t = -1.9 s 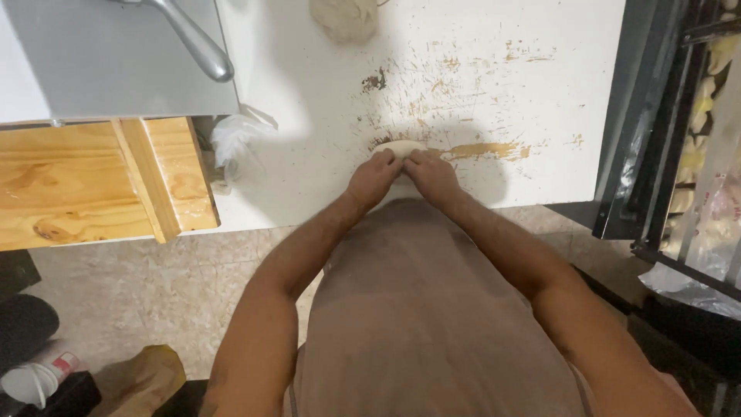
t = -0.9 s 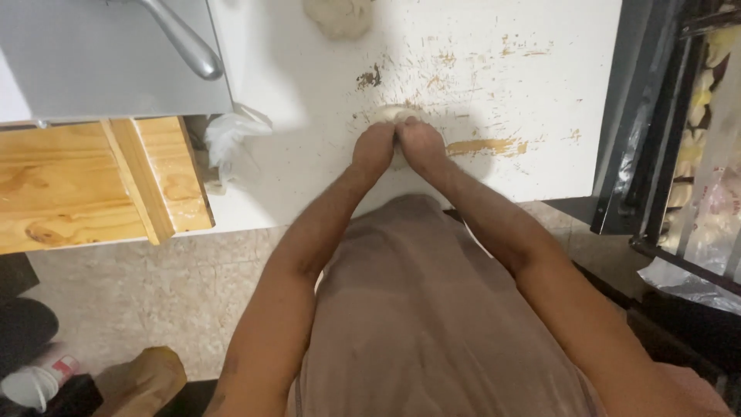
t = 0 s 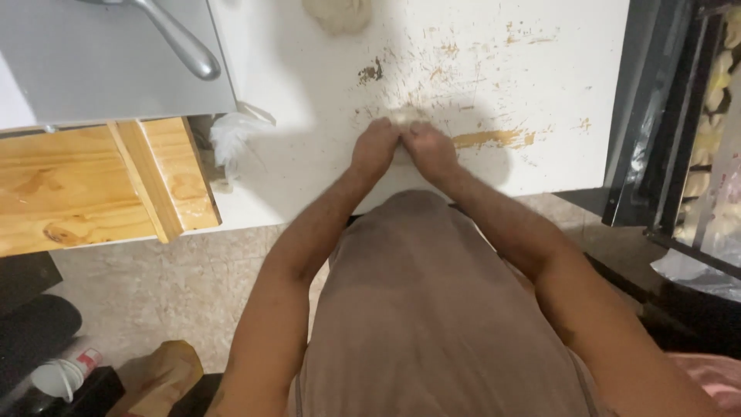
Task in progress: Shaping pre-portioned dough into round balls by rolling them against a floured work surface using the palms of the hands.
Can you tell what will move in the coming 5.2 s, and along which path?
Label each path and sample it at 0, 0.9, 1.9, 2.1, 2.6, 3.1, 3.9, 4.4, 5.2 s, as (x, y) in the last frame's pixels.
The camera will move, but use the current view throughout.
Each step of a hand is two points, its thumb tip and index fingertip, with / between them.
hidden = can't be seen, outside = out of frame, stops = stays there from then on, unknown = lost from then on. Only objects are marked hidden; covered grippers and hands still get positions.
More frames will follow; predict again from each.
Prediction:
pale dough portion: (401, 131) (401, 132) (399, 130) (402, 134) (401, 138) (402, 137) (416, 131) (450, 138) (393, 164)
left hand: (399, 139)/(395, 136) (382, 138)/(384, 123) (394, 128)/(386, 118) (399, 139)/(394, 133) (398, 156)/(396, 125) (395, 153)/(396, 141) (420, 126)/(401, 126) (424, 152)/(421, 143) (366, 169)/(383, 175)
right hand: (401, 140)/(407, 138) (419, 136)/(419, 113) (408, 131)/(409, 108) (404, 144)/(403, 130) (404, 164)/(400, 122) (406, 150)/(408, 143) (457, 113)/(452, 115) (447, 131)/(458, 114) (428, 108)/(401, 110)

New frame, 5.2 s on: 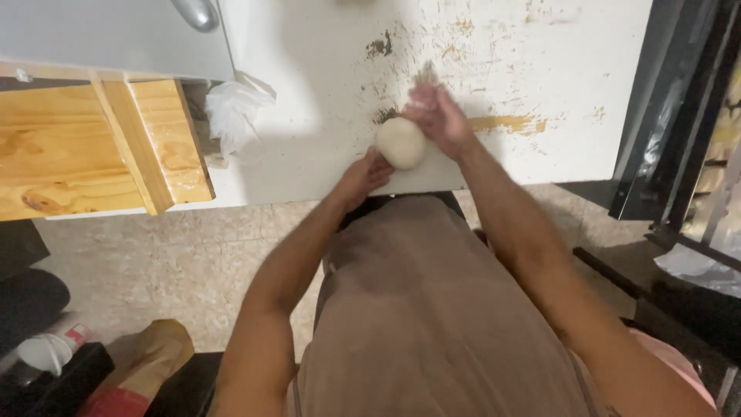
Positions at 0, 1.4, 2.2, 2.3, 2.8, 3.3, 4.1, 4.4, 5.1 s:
left hand: (371, 146)/(388, 155) (373, 107)/(390, 118) (368, 117)/(390, 131) (376, 125)/(379, 140) (360, 124)/(359, 134) (371, 109)/(382, 121) (372, 117)/(393, 135) (357, 114)/(381, 129) (349, 113)/(375, 130)
right hand: (442, 82)/(412, 83) (431, 109)/(405, 107) (454, 95)/(402, 96) (489, 83)/(439, 73) (466, 113)/(430, 110) (441, 106)/(400, 111) (448, 95)/(402, 98) (441, 112)/(405, 109) (441, 113)/(409, 113)

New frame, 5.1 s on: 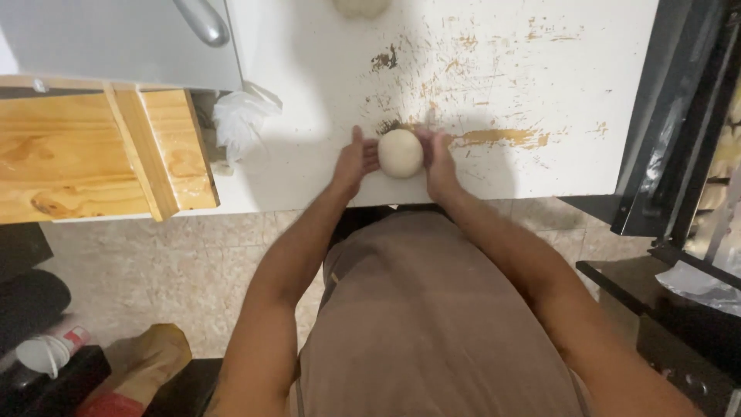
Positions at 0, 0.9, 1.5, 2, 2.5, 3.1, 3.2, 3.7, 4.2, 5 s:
pale dough portion: (401, 153) (403, 149) (411, 149) (407, 143) (403, 145) (405, 146) (403, 146) (405, 148) (402, 144) outside
left hand: (354, 126)/(379, 143) (360, 138)/(383, 161) (388, 122)/(398, 138) (370, 123)/(380, 149) (367, 119)/(380, 132) (361, 120)/(376, 144) (356, 116)/(376, 132) (384, 125)/(391, 145) (357, 126)/(371, 144) (385, 156)/(385, 156)
right hand: (444, 128)/(412, 128) (488, 109)/(451, 90) (467, 113)/(420, 105) (497, 105)/(444, 92) (462, 129)/(420, 123) (490, 108)/(442, 99) (463, 126)/(425, 122) (471, 105)/(422, 99) (470, 92)/(431, 93) outside

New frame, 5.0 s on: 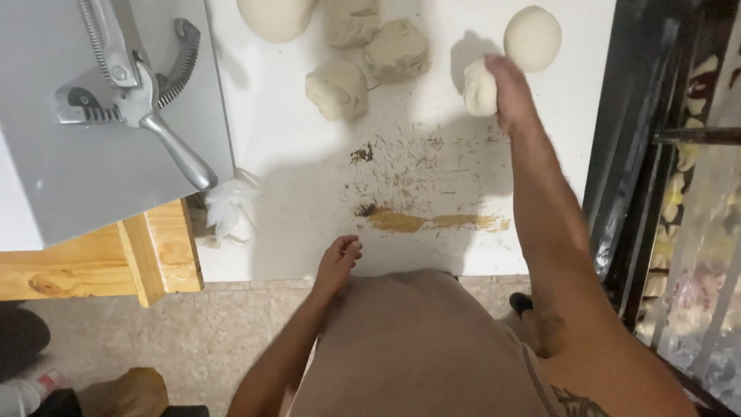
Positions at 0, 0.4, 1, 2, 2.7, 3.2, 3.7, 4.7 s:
pale dough portion: (482, 88) (474, 35) (474, 35) hidden hidden hidden hidden hidden
pale dough portion: (396, 51) (396, 51) (384, 79) (387, 227) (382, 235) (384, 215) (383, 228) (382, 232)
left hand: (357, 243)/(358, 240) (365, 242)/(367, 240) (348, 244)/(350, 240) (381, 245)/(384, 238) (384, 216)/(382, 211) (371, 218)/(372, 206) (374, 246)/(372, 241) (368, 239)/(365, 234)
right hand: (490, 58)/(482, 54) (414, 21)/outside (385, 89)/(395, 65) (386, 247)/(392, 247) (390, 218)/(393, 225) (385, 220)/(378, 213) (385, 249)/(388, 248) (400, 218)/(400, 213)

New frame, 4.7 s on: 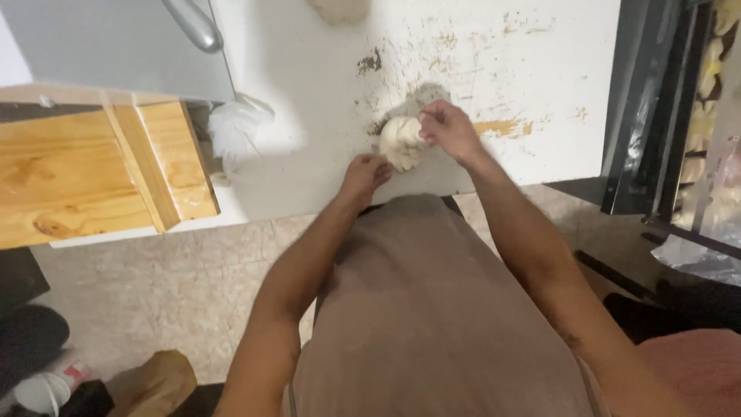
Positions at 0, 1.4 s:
left hand: (385, 157)/(381, 157) (401, 167)/(395, 133)
right hand: (421, 118)/(420, 116) (418, 99)/(412, 85)

